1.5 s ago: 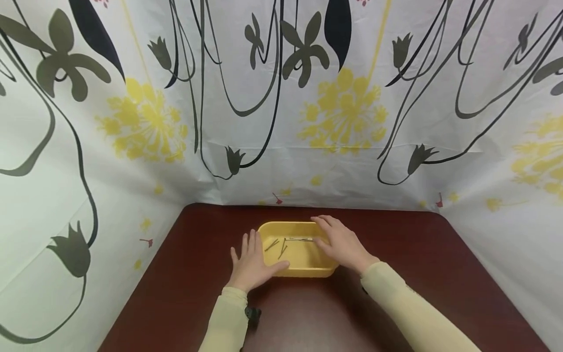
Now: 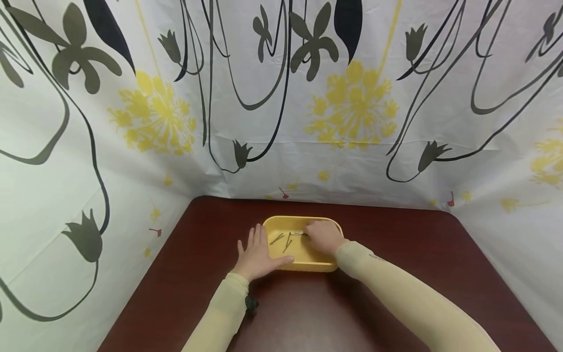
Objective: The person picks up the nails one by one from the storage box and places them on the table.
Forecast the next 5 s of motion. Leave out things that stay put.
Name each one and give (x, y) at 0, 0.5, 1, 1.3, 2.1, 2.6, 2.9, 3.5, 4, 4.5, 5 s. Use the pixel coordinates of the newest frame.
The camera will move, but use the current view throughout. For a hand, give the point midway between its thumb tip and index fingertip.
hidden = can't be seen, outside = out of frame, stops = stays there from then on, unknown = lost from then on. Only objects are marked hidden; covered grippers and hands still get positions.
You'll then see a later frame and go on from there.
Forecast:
thin dark metal nail: hidden hidden (304, 236) (305, 235) (320, 230) (335, 227) (347, 231) (363, 241) (378, 250) (384, 255) (384, 256)
right hand: (313, 238) (316, 235) (313, 239) (316, 239) (327, 230) (342, 230) (354, 233) (374, 244) (390, 257) (397, 262) (395, 258)

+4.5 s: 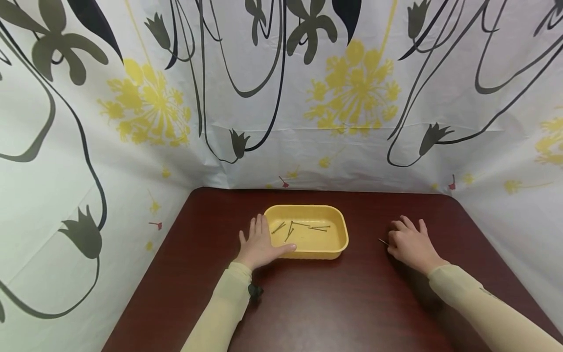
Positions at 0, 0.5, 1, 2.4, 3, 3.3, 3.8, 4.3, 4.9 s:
right hand: (398, 248) (396, 245) (387, 227) (321, 207) (311, 217) (314, 223) stops

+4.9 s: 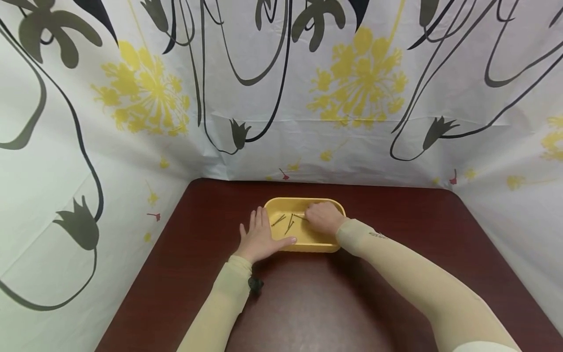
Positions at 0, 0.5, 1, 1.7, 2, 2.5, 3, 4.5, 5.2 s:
thin dark metal nail: hidden hidden (310, 219) (321, 215) (330, 212) (346, 211) (368, 220) (381, 236) hidden
right hand: (317, 219) (318, 222) (320, 221) (329, 217) (336, 214) (353, 212) (378, 225) (389, 239) (385, 231)

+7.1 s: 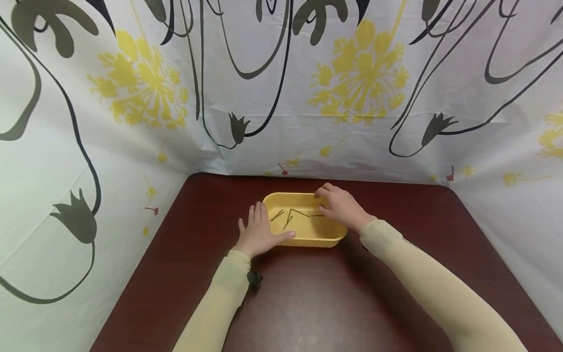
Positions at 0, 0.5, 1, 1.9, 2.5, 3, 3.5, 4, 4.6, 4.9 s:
thin dark metal nail: (319, 215) (319, 215) (319, 215) (316, 216) (315, 215) (316, 217) (324, 209) (339, 203) (353, 208) (358, 214)
right hand: (322, 203) (319, 212) (321, 217) (325, 216) (323, 216) (322, 217) (332, 211) (348, 207) (362, 212) (370, 219)

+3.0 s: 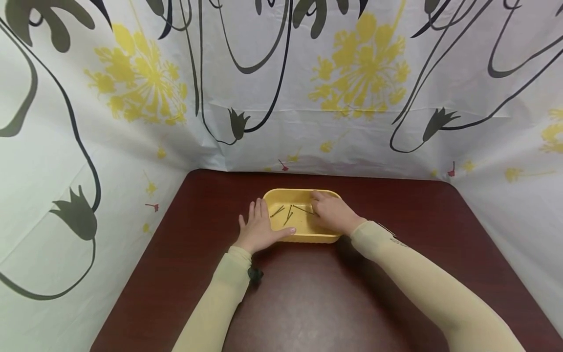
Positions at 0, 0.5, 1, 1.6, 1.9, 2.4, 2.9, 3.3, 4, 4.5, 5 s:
thin dark metal nail: (317, 213) (324, 205) (340, 199) (354, 204) (359, 210) (364, 221) (365, 226) (367, 227) hidden hidden hidden
right hand: (322, 214) (332, 207) (348, 203) (363, 209) (370, 215) (375, 225) (376, 230) (378, 231) (370, 217) (353, 206) (332, 203)

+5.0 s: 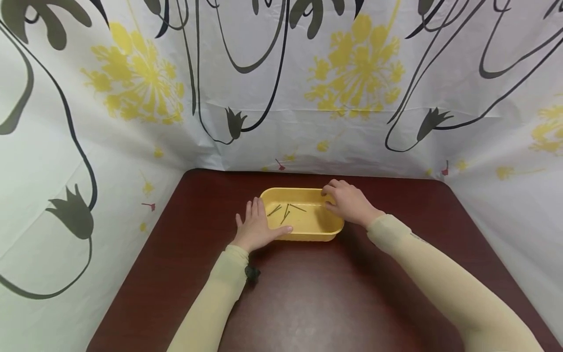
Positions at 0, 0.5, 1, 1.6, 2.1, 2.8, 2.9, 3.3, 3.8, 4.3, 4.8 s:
thin dark metal nail: (297, 207) (297, 207) (297, 207) (297, 207) (297, 207) (294, 208) (294, 208) (295, 207) (300, 204) (306, 204) (317, 204)
right hand: (329, 201) (312, 201) (305, 204) (303, 207) (301, 207) (301, 210) (301, 209) (306, 207) (311, 205) (315, 204) (325, 204)

